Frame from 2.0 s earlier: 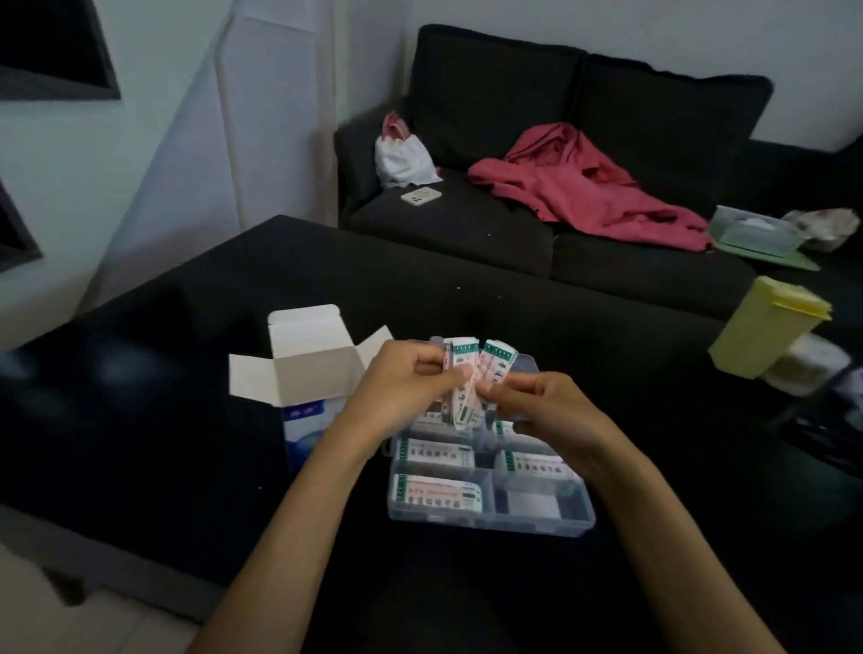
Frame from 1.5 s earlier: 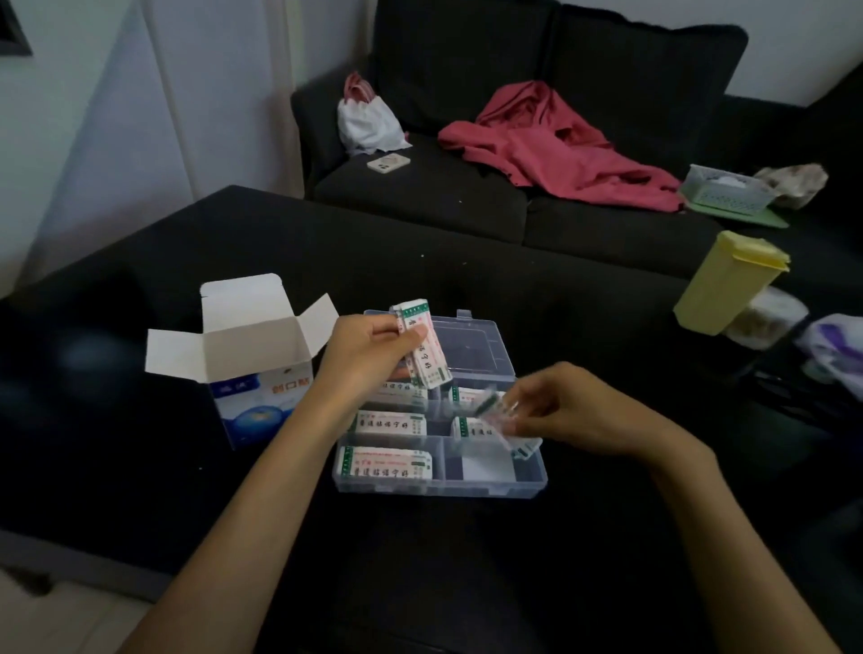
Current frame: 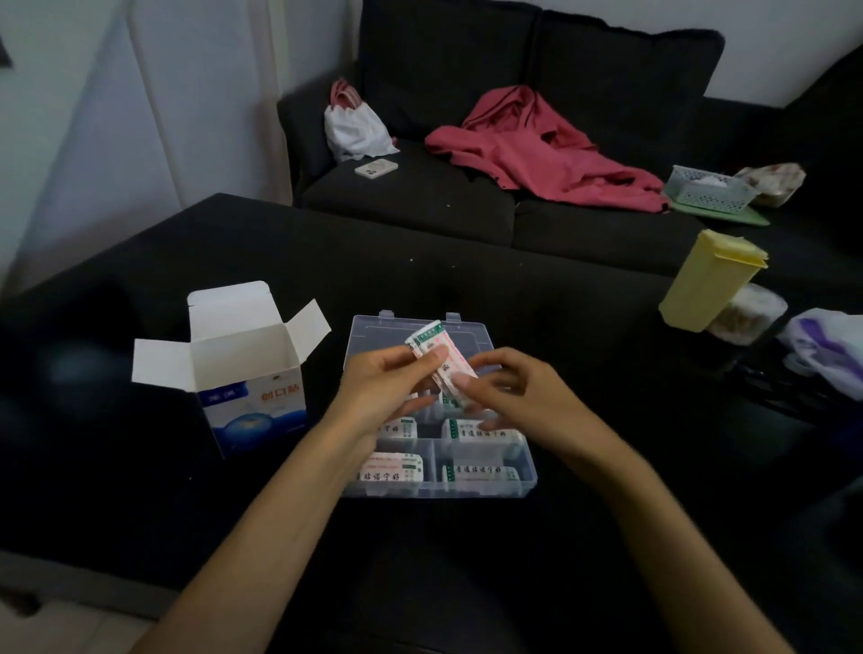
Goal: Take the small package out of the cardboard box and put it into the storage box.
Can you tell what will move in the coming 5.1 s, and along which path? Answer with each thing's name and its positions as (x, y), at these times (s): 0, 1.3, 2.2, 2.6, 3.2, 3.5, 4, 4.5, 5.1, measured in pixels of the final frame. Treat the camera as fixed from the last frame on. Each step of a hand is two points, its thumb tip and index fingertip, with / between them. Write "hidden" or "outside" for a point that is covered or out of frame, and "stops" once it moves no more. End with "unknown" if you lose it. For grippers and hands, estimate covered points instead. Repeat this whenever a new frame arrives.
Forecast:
bunch of wrapped bandages: (444, 361) (491, 441) (478, 468) (480, 471) (477, 451) (478, 419) (467, 383) (474, 399) (474, 469)
left hand: (445, 352)/(444, 347) (458, 459)/(462, 429) (464, 449)/(478, 434) (462, 463)/(471, 452) (467, 439)/(471, 434) (451, 408)/(453, 406) (436, 382)/(451, 384) (458, 394)/(465, 399) (446, 427)/(448, 452)
right hand: (449, 382)/(456, 365) (514, 445)/(500, 442) (502, 466)/(488, 449) (494, 467)/(494, 453) (499, 457)/(496, 448) (512, 431)/(505, 419) (522, 377)/(508, 362) (496, 393)/(492, 359) (477, 461)/(472, 453)

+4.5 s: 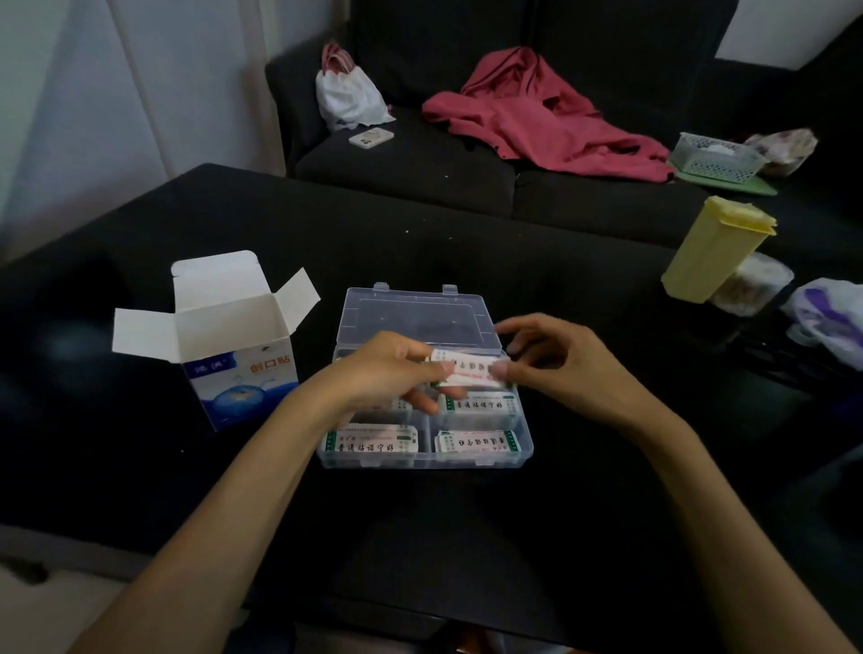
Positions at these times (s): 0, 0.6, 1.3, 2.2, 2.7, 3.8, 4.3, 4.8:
blue and white cardboard box: (239, 355) (239, 355) (239, 355) (239, 355) (239, 355) (232, 344) (243, 304) (260, 311)
bunch of wrapped bandages: (469, 369) (470, 440) (481, 443) stops
left hand: (453, 365)/(460, 370) (442, 399)/(443, 423) (451, 471)/(446, 469) (440, 463)/(445, 450) (441, 464)/(445, 466) (195, 335)/(203, 333) (198, 282)/(183, 260) (225, 289)/(173, 261)
right hand: (492, 363)/(489, 328) (473, 432)/(468, 425) (494, 432)/(486, 420) (503, 442)/(496, 430) (502, 425)/(501, 418) (265, 379)/(242, 342) (271, 352)/(260, 337) (275, 335)/(269, 313)

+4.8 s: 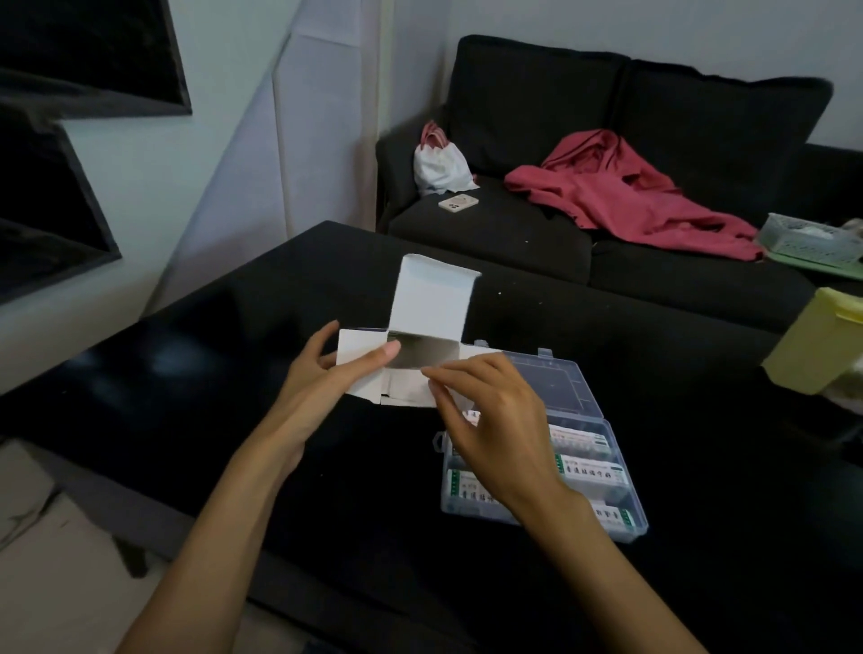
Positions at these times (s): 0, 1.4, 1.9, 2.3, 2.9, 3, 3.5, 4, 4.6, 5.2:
blue and white cardboard box: (419, 364) (408, 385) stops
bunch of wrapped bandages: hidden (447, 364) (467, 368) (510, 396) (543, 432) (537, 427) (555, 420) (557, 399) (563, 406) (589, 411)
left hand: (410, 346)/(345, 313) (342, 289)/(336, 312) (488, 383)/(487, 371) (530, 417)/(523, 400) (555, 441)/(565, 419) (550, 434)/(558, 416) (543, 385)/(556, 402) (555, 399)/(564, 382) (550, 393)/(554, 384) (578, 391)/(588, 404)
right hand: (432, 386)/(427, 366) (465, 377)/(463, 359) (511, 391)/(493, 365) (540, 413)/(528, 393) (605, 397)/(583, 406) (633, 375)/(611, 383) (572, 427)/(592, 400) (600, 395)/(583, 386) (576, 397)/(575, 366) (606, 402)/(591, 395)

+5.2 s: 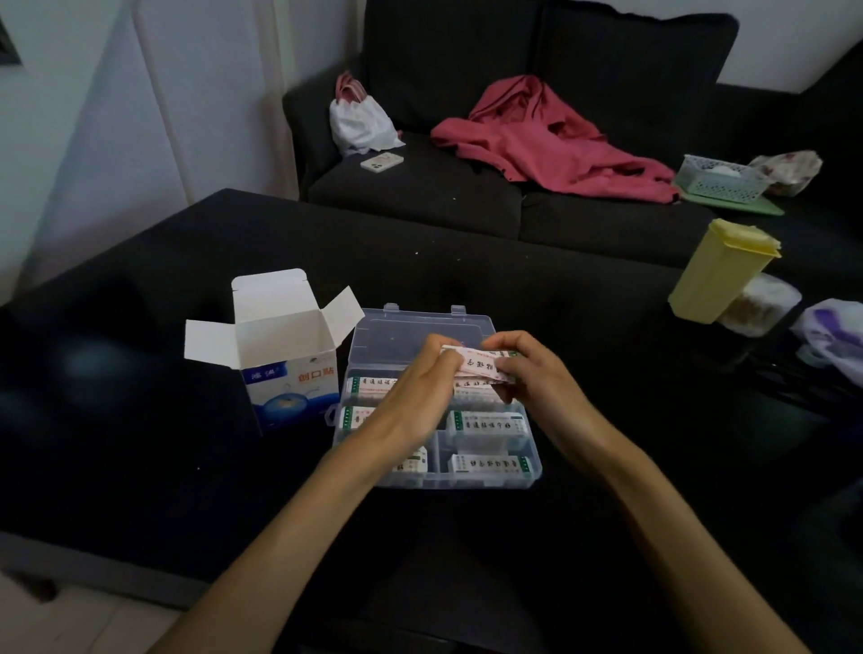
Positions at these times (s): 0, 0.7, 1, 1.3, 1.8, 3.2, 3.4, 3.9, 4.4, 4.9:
blue and white cardboard box: (287, 363) (287, 363) (287, 363) (287, 363) (287, 363) (336, 322) (328, 319) (363, 342) (358, 334) (344, 331)
bunch of wrapped bandages: (475, 364) (489, 461) (489, 463) (490, 464) (478, 463) stops
bunch of wrapped bandages: hidden hidden hidden hidden hidden (345, 338) (345, 338) (357, 359) (369, 378) (359, 373)
left hand: (462, 344)/(473, 356) (467, 449)/(477, 438) (468, 450)/(480, 442) (470, 451)/(479, 440) (460, 403)/(467, 395) (329, 319)/(284, 302) (339, 321)/(277, 300) (392, 339)/(315, 303) (356, 308)/(297, 308) (341, 303)/(291, 300)
right hand: (492, 352)/(475, 347) (498, 457)/(499, 453) (503, 443)/(500, 432) (501, 450)/(501, 441) (495, 417)/(506, 414) (409, 325)/(405, 314) (409, 332)/(400, 315) (376, 369)/(374, 361) (369, 379)/(358, 378) (372, 384)/(353, 359)

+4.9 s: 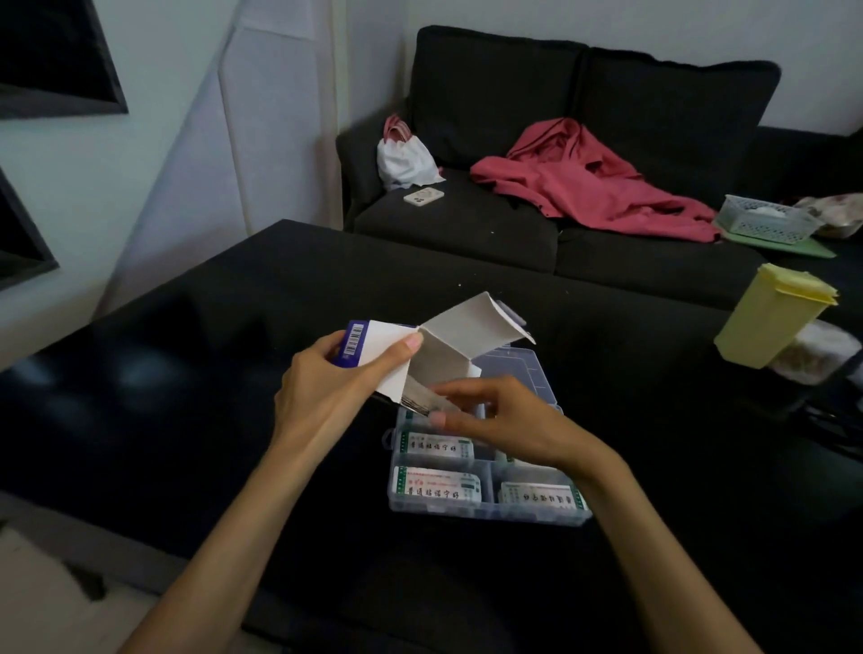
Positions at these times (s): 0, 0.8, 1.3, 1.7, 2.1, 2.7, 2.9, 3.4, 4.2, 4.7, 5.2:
blue and white cardboard box: (411, 360) (354, 351) (354, 382) stops
bunch of wrapped bandages: (429, 401) (433, 353) (437, 384) (472, 370) (468, 377) (448, 361) (451, 365) (458, 371) (468, 376) (467, 376) (489, 389)
single wrapped bandage: hidden hidden hidden hidden hidden (547, 425) (541, 472) (533, 491) (531, 494) (542, 487) (542, 487)
left hand: (413, 335)/(358, 328) (313, 312)/(313, 346) (302, 334)/(256, 350) (439, 356)/(447, 377) (460, 374)/(461, 372) (441, 360)/(436, 348) (443, 362)/(437, 349) (447, 369)/(446, 360) (459, 375)/(457, 368) (459, 375)/(459, 368) (483, 390)/(488, 388)
right hand: (433, 411)/(415, 386) (447, 366)/(436, 350) (440, 392)/(431, 386) (475, 378)/(471, 373) (472, 406)/(478, 381) (566, 432)/(561, 415) (566, 469)/(556, 461) (546, 484)/(521, 477) (531, 477)/(527, 466) (530, 470)/(541, 455) (548, 366)/(524, 415)

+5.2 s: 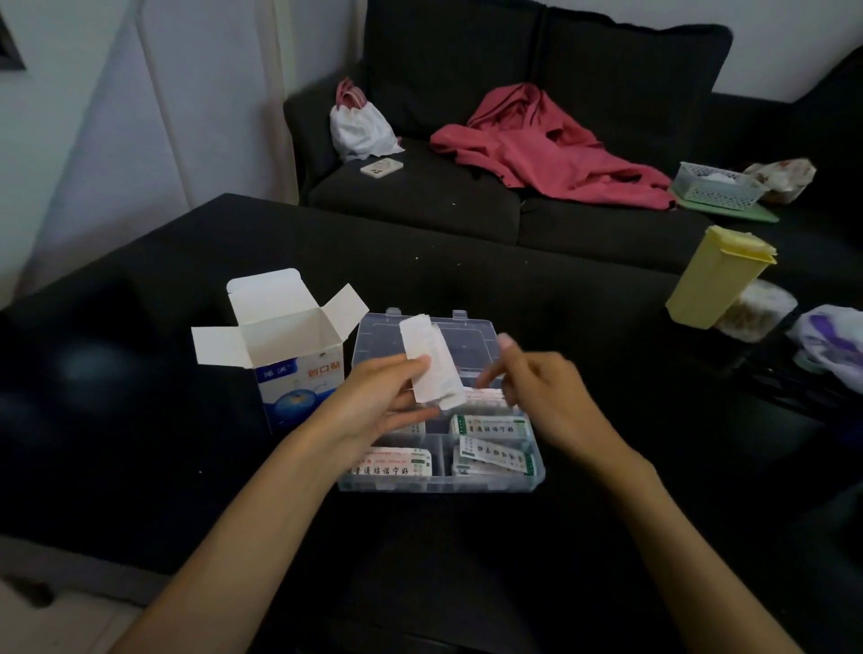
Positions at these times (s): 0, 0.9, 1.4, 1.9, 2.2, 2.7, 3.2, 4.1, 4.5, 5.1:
bunch of wrapped bandages: (431, 361) (431, 366) (457, 360) (475, 365) (481, 359) (530, 346) (520, 352) (475, 386) (477, 394) (480, 393)
left hand: (430, 363)/(437, 360) (431, 365)/(450, 347) (448, 360)/(454, 348) (466, 371)/(473, 350) (467, 350)/(469, 349) (477, 366)/(486, 366) (471, 349)/(469, 348) (464, 359)/(455, 362) (459, 376)/(456, 369) (478, 417)/(447, 441)
right hand: (495, 334)/(474, 386) (476, 373)/(452, 355) (486, 363)/(482, 350) (500, 358)/(493, 349) (500, 365)/(494, 348) (534, 351)/(528, 343) (530, 352)/(515, 344) (480, 368)/(485, 367) (498, 387)/(505, 385) (499, 440)/(507, 429)

